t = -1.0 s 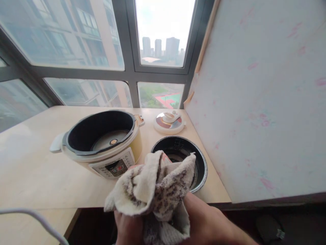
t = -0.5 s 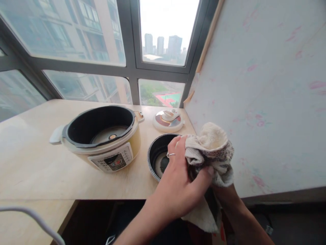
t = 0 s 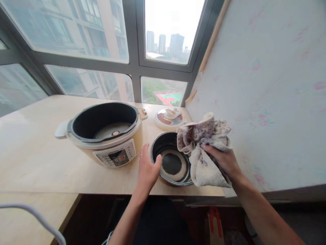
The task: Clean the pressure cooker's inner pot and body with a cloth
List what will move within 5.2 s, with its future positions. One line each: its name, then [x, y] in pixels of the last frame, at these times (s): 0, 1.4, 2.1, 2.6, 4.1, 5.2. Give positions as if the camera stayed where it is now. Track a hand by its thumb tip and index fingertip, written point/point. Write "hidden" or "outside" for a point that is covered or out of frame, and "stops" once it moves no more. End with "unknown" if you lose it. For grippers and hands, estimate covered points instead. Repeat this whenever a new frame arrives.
cream patterned cloth: [204, 148] [179, 172] [164, 165] hidden [188, 154] [234, 175]
left hand: [158, 155]/[150, 143] [158, 159]/[156, 145] [157, 156]/[155, 146] [157, 160]/[157, 148] [158, 161]/[157, 146] [186, 179]/[185, 166]
right hand: [201, 144]/[203, 137] [184, 168]/[176, 171] [163, 162]/[160, 157] unknown

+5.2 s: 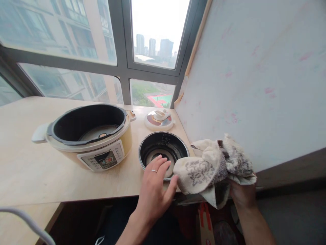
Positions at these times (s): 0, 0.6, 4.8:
cream patterned cloth: [214, 168] [210, 184] [193, 151]
left hand: [172, 175]/[171, 162] [167, 164]/[169, 170] [133, 152]/[131, 166]
right hand: [220, 168]/[228, 166] [211, 181]/[217, 170] [199, 137]/[192, 131]

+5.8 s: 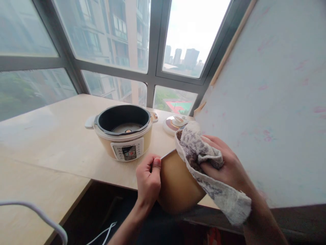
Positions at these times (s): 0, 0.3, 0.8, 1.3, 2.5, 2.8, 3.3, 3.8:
cream patterned cloth: [206, 163] [201, 170] [214, 190] [219, 197] [207, 166] [208, 168] [211, 171] [209, 173]
black and gold inner pot: [178, 182] [177, 182] [179, 177] [185, 155] [181, 144] [180, 145] [180, 147] [180, 149]
left hand: [160, 157]/[162, 169] [159, 162]/[165, 171] [168, 178]/[175, 179] [175, 160]/[178, 166] [174, 152]/[175, 157] [174, 153]/[174, 158] [175, 158]/[174, 162] [176, 162]/[175, 167]
right hand: [202, 158]/[193, 140] [207, 152]/[202, 146] unknown

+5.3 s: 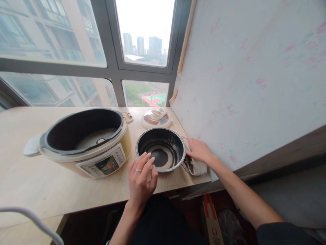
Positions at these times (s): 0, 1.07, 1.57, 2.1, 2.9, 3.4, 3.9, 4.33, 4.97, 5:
cream patterned cloth: [195, 163] [166, 163] stops
black and gold inner pot: [160, 151] [167, 148] [149, 110] [47, 107] [75, 121] [97, 126] [97, 129] stops
pressure cooker body: [87, 143] [87, 143] [87, 143] [87, 143] [87, 143] [87, 143] [87, 143] [87, 143] [87, 143] [95, 151]
left hand: [152, 167]/[156, 160] [156, 156]/[137, 142] [132, 127]/[85, 96] outside [32, 135]/[13, 119] unknown
right hand: [185, 150]/[186, 140] [187, 142]/[185, 133] [182, 106]/[180, 91] [86, 91]/[84, 79] [95, 111]/[94, 100] [115, 122]/[109, 114] [120, 126]/[115, 118] [119, 126]/[115, 119] [118, 113]/[118, 107] [118, 112]/[119, 108]

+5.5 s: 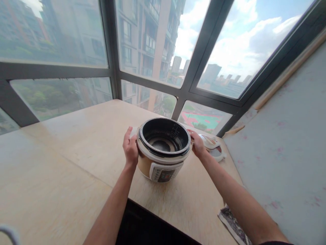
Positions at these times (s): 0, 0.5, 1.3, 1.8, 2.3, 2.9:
black and gold inner pot: [165, 137] [167, 142] [185, 161] [180, 165] [181, 167] [182, 168]
pressure cooker body: [162, 155] [167, 162] [185, 180] [180, 178] [178, 179] [178, 180]
left hand: [135, 134]/[131, 127] [139, 136]/[135, 129] [160, 144]/[159, 138] [158, 148]/[155, 140] unknown
right hand: [187, 132]/[185, 131] [195, 141]/[194, 137] [230, 171]/[226, 163] [228, 172]/[225, 162] stops

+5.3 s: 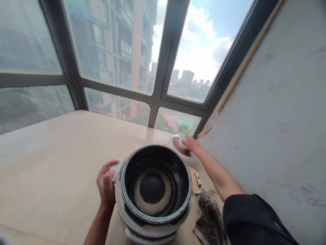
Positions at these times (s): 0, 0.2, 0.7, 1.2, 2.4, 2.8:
round pressure cooker lid: [184, 146] [189, 138] [196, 126] [171, 161] [159, 177] [158, 177]
right hand: [182, 139]/[184, 138] [191, 129]/[194, 128] [200, 108]/[202, 117] [167, 140]/[170, 132] [152, 157]/[161, 151] [151, 160]/[159, 152]

